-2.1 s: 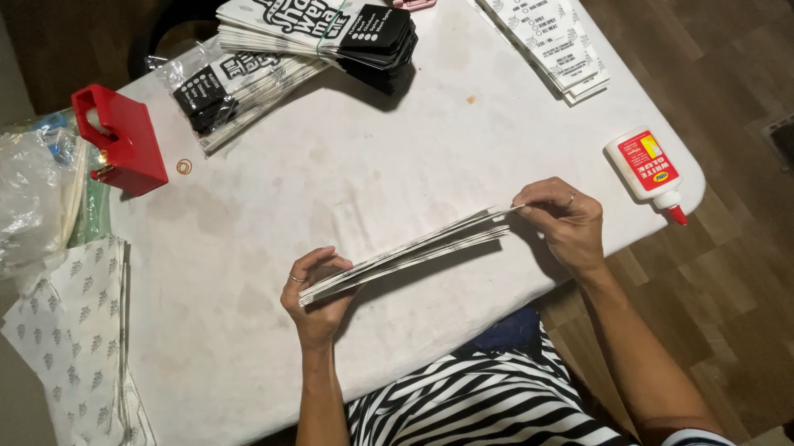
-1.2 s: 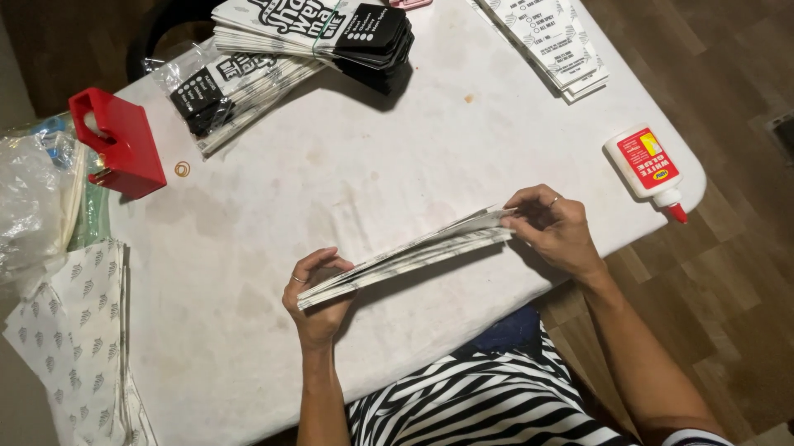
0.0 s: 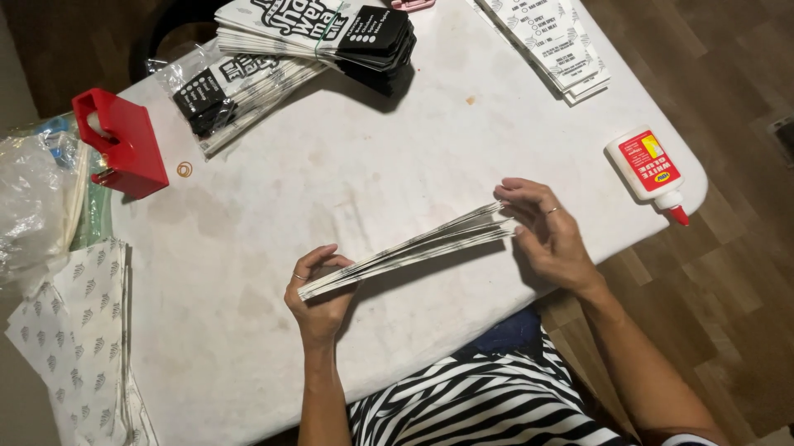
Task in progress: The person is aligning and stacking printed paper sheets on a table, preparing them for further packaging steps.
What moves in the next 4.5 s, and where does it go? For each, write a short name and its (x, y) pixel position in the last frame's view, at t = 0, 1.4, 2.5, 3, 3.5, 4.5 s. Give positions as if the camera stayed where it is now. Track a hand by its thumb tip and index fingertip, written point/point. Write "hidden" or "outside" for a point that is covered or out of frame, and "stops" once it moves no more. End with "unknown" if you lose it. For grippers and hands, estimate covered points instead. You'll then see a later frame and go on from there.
stack of printed paper sleeves: (407, 253) (406, 250) (406, 257) (407, 251) (425, 288) (409, 426)
left hand: (362, 276)/(335, 248) (365, 278)/(336, 248) (357, 277)/(323, 245) (362, 273)/(342, 250) (360, 322)/(245, 297) (399, 407)/(395, 413)
right hand: (516, 230)/(509, 194) (512, 213)/(503, 205) (480, 241)/(490, 186) (487, 233)/(489, 183) (524, 284)/(542, 242) (520, 333)/(530, 300)

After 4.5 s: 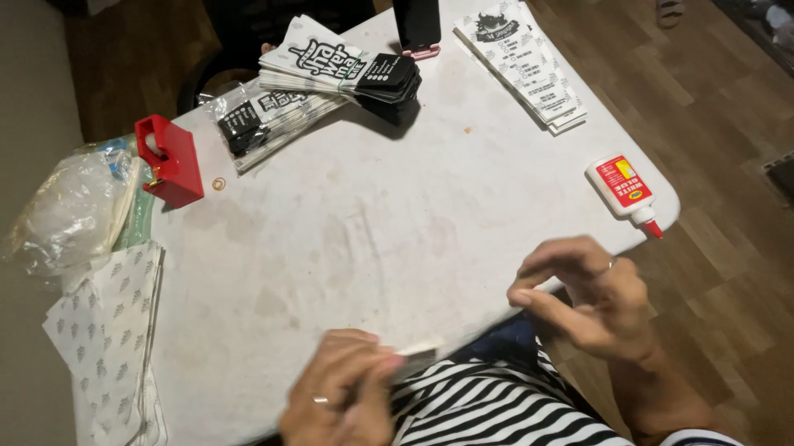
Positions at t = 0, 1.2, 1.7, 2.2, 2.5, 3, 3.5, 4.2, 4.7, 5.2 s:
stack of printed paper sleeves: (409, 359) (546, 264) (563, 17) hidden hidden hidden hidden hidden hidden hidden
pile of white patterned paper sleeves: (112, 337) (112, 337) (112, 337) (112, 337) (125, 343) (171, 324) (206, 307) stops
white patterned paper sleeve: hidden hidden hidden hidden hidden hidden (317, 213) (333, 203) (504, 125) (423, 207)
left hand: (402, 343)/(398, 349) (343, 281)/(354, 295) (95, 368)/(129, 371) (161, 358)/(89, 380) (159, 354)/(100, 375) (250, 299)/(201, 305) (350, 258)/(299, 263) (342, 265)/(340, 254) (335, 251)/(315, 231) (445, 277)/(441, 268)
right hand: (506, 309)/(514, 279) (649, 210)/(623, 216) (614, 25)/(588, 24) (575, 161)/(560, 155) (542, 199)/(528, 192) (504, 225)/(493, 214) (462, 259)/(453, 250) (364, 244)/(361, 210) (536, 155)/(542, 121) (462, 233)/(459, 215)

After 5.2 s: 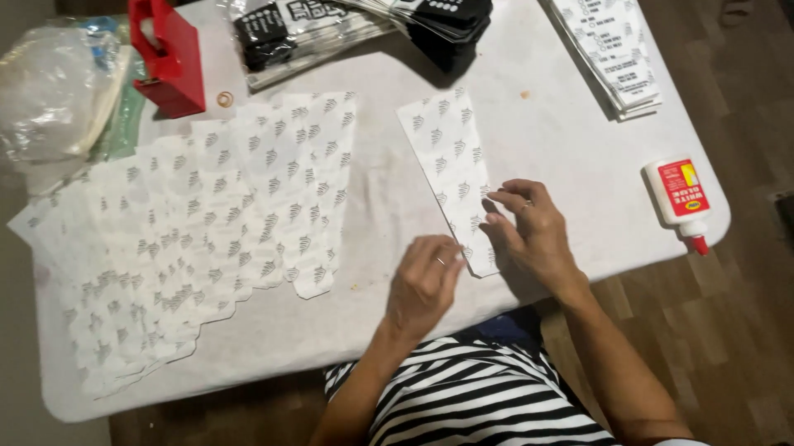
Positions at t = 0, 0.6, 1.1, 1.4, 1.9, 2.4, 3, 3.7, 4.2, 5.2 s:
pile of white patterned paper sleeves: (192, 235) (192, 235) (192, 235) (192, 235) (192, 235) (192, 235) (182, 231) (173, 229) stops
white patterned paper sleeve: (452, 176) (453, 171) (462, 170) (461, 169) (460, 169) (454, 168) (458, 173) (457, 167) (461, 165) (481, 156)
white patterned paper sleeve: hidden hidden hidden hidden hidden hidden hidden (308, 186) (318, 175) (422, 178)
left hand: (465, 258)/(462, 248) (486, 270)/(481, 267) (485, 268)/(477, 270) (482, 264)/(475, 271) (469, 266)/(473, 260) (466, 266)/(474, 258) (325, 240)/(266, 233) (307, 245)/(299, 246) (327, 239)/(312, 230) (419, 229)/(393, 208)
right hand: (493, 214)/(493, 193) (499, 267)/(500, 261) (496, 262)/(498, 261) (495, 259)/(500, 260) (500, 262)/(500, 253) (478, 242)/(499, 225) (508, 226)/(526, 215) (485, 238)/(497, 216) (514, 217)/(508, 211) (475, 200)/(516, 173)

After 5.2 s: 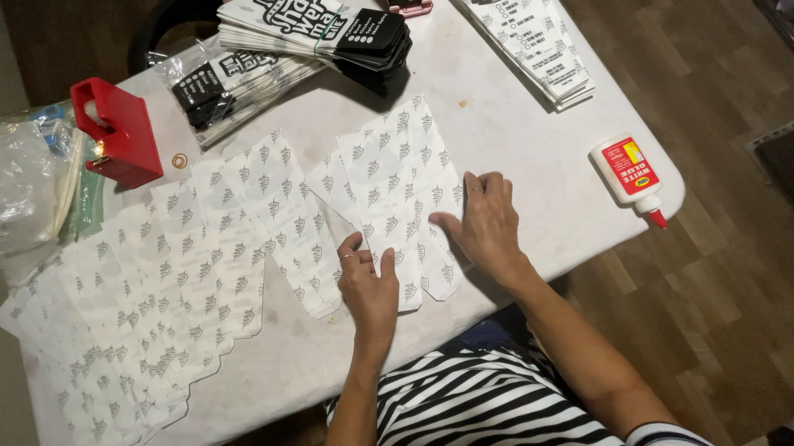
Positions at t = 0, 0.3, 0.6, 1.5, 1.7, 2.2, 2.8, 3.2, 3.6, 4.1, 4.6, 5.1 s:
white patterned paper sleeve: (431, 173) (428, 171) (453, 167) (505, 152) (507, 149) stops
white patterned paper sleeve: (378, 204) (378, 205) (379, 205) (454, 170) (462, 165) (466, 168) (468, 169) (468, 168) (466, 168) (463, 168) (464, 170) (473, 168)
white patterned paper sleeve: (354, 213) (363, 210) (363, 210) (363, 210) (363, 210) (363, 210) (363, 210) (363, 210) (363, 210) (363, 210) (395, 200) (415, 193)
left hand: (385, 254)/(356, 238) (387, 254)/(357, 237) (386, 252)/(360, 233) (466, 224)/(450, 192) (467, 218)/(451, 186) (504, 259)/(493, 242) (501, 257)/(495, 258) (507, 263)/(492, 260) (498, 253)/(489, 260) (486, 256)/(489, 252) (457, 260)/(409, 225) (458, 249)/(426, 204)
right hand: (433, 217)/(468, 183) (435, 204)/(453, 181) (480, 183)/(484, 171) (528, 168)/(541, 154) (521, 196)/(522, 186) (512, 259)/(509, 243) (516, 260)/(513, 254) (513, 253)/(515, 252) (509, 248)/(514, 249) (511, 248)/(507, 240) stops

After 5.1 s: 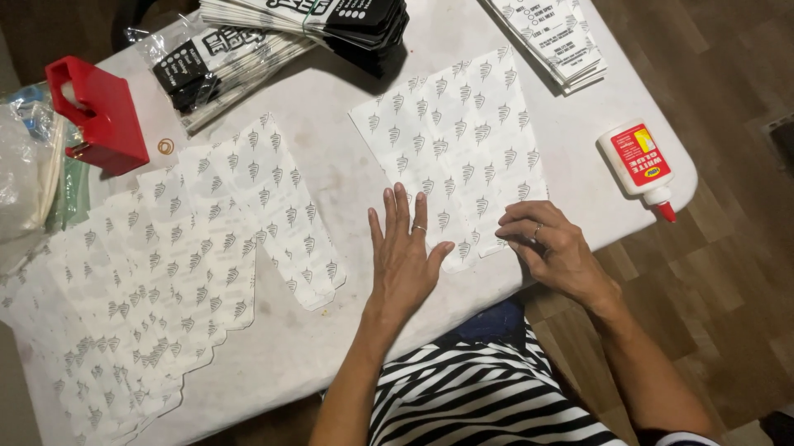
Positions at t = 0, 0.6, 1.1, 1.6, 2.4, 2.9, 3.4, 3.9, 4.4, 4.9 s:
white patterned paper sleeve: (285, 211) (285, 211) (285, 211) (285, 211) (285, 211) (274, 206) (358, 185) (365, 189) stops
left hand: (453, 242)/(420, 195) (460, 276)/(447, 251) (456, 268)/(449, 263) (458, 269)/(447, 268) (438, 268)/(440, 254) (330, 259)/(321, 249) (396, 248)/(391, 252) (446, 277)/(416, 253) (420, 286)/(412, 272) (418, 283)/(411, 281)
right hand: (509, 242)/(501, 236) (465, 269)/(463, 256) (465, 266)/(466, 262) (463, 262)/(467, 260) (459, 260)/(459, 251) (459, 258)/(459, 252) (461, 257)/(459, 250) (460, 257)/(459, 251) (425, 279)/(421, 269) (418, 278)/(419, 275)

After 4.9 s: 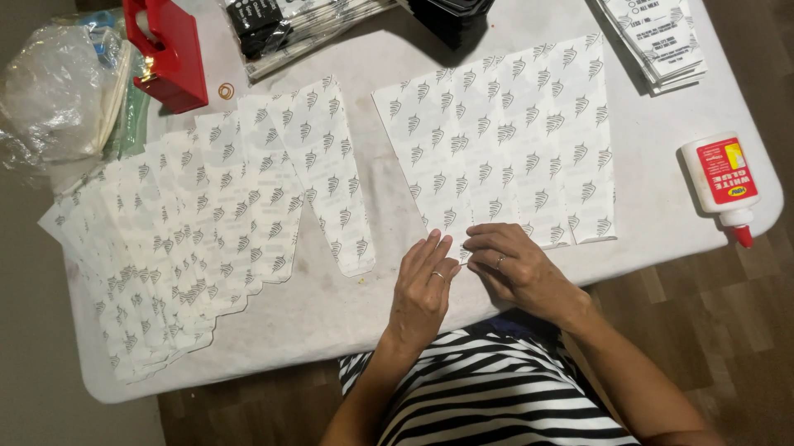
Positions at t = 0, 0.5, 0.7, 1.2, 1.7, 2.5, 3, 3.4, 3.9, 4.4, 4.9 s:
white patterned paper sleeve: (331, 171) (331, 171) (331, 171) (331, 171) (331, 171) (328, 171) (357, 170) (381, 177) stops
left hand: (462, 267)/(455, 264) (458, 268)/(451, 268) (458, 265)/(451, 268) (464, 262)/(454, 262) (441, 263)/(448, 260) (362, 239)/(357, 233) (392, 235)/(386, 232) (424, 257)/(417, 242) (415, 266)/(412, 254) (414, 280)/(410, 272) (412, 274)/(407, 275)
right hand: (466, 262)/(466, 259) (468, 261)/(470, 261) (467, 259)/(471, 259) (467, 259)/(467, 254) (469, 261)/(467, 253) (469, 255)/(462, 249) (469, 254)/(463, 247) (467, 252)/(460, 247) (464, 258)/(451, 251) (421, 273)/(419, 271) (419, 273)/(420, 274)

